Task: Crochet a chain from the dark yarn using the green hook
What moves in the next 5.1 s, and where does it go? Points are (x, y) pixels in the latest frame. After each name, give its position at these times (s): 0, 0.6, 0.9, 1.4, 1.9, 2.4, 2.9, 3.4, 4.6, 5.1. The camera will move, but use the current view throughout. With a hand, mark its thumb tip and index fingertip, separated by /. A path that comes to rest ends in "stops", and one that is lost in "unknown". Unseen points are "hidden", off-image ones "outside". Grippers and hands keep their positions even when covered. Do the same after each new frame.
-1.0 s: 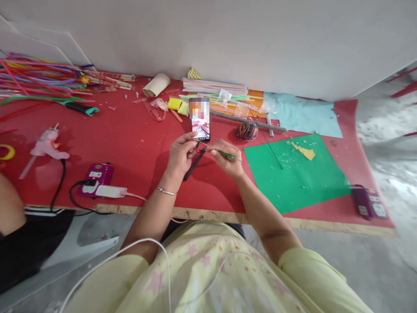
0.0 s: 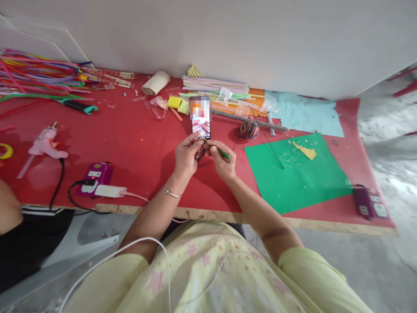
dark crocheted yarn chain: (201, 153) (203, 154) (205, 151) (202, 154) (200, 157) (199, 158) (198, 160) (198, 160) (196, 162) (196, 163)

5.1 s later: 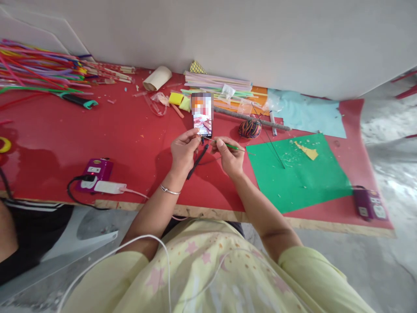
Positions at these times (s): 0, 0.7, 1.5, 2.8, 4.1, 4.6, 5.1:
green crochet hook: (231, 147) (227, 153) (223, 158) (225, 157) (227, 155) (232, 145) (232, 145)
right hand: (218, 142)/(215, 140) (213, 149)/(214, 146) (210, 154)/(206, 147) (212, 154)/(205, 145) (214, 152)/(207, 145) (221, 139)/(211, 140) (221, 137)/(213, 140)

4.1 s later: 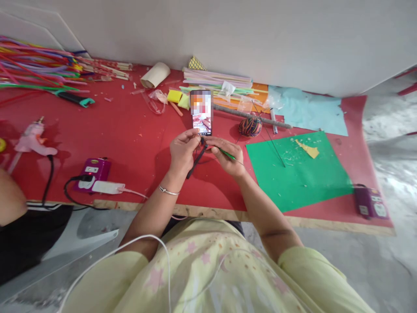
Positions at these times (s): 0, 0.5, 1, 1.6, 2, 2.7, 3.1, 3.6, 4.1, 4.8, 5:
green crochet hook: (227, 154) (232, 144) (231, 144) (231, 144) (231, 143) (231, 143) (232, 143) (229, 148) stops
left hand: (202, 136)/(198, 131) (204, 136)/(199, 131) (205, 136)/(201, 131) (205, 137)/(202, 131) (209, 140)/(207, 134) (205, 135)/(206, 133) stops
right hand: (213, 151)/(205, 144) (220, 138)/(210, 139) (220, 136)/(213, 139) (221, 140)/(213, 140) (222, 137)/(215, 137) (221, 136)/(213, 135) (221, 136)/(213, 135) (217, 141)/(210, 136) stops

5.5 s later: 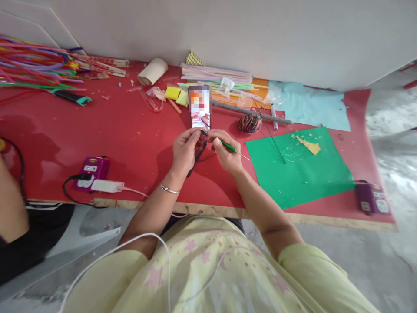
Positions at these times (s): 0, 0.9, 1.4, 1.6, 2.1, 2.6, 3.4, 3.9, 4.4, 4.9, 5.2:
left hand: (201, 130)/(202, 130) (201, 130)/(203, 130) (208, 136)/(205, 127) (209, 136)/(205, 124) (206, 134)/(202, 125) (205, 134)/(201, 125) (206, 134)/(200, 125) (206, 134)/(199, 125) stops
right hand: (215, 140)/(208, 135) (215, 140)/(208, 136) (220, 136)/(211, 135) (222, 134)/(213, 134) (222, 134)/(211, 133) (220, 134)/(211, 132) (219, 134)/(211, 130) (219, 133)/(213, 132) (220, 132)/(214, 133) stops

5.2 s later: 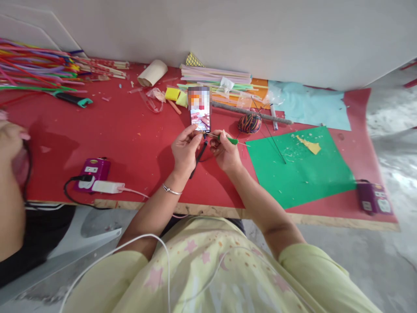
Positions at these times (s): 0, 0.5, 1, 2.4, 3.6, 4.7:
left hand: (202, 133)/(196, 126) (204, 133)/(197, 126) (204, 134)/(199, 126) (203, 132)/(200, 121) (210, 138)/(198, 120) (211, 140)/(205, 122)

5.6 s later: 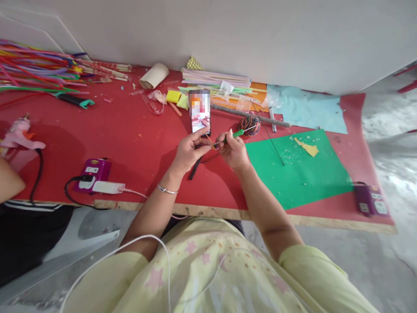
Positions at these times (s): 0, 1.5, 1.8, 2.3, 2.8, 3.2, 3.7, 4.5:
green crochet hook: (237, 134) (223, 155) (222, 157) (224, 152) (226, 151) (226, 146) (225, 150) (230, 139)
left hand: (212, 148)/(211, 129) (209, 141)/(199, 121) (205, 142)/(204, 126) (201, 144)/(200, 125) (198, 141)/(197, 127) (204, 143)/(202, 129) (208, 140)/(200, 123) (207, 132)/(195, 112)
right hand: (229, 127)/(220, 140) (210, 150)/(205, 142) (209, 153)/(205, 142) (209, 152)/(204, 144) (211, 150)/(206, 146) (213, 144)/(205, 142) (214, 143)/(210, 137) (221, 128)/(214, 130)

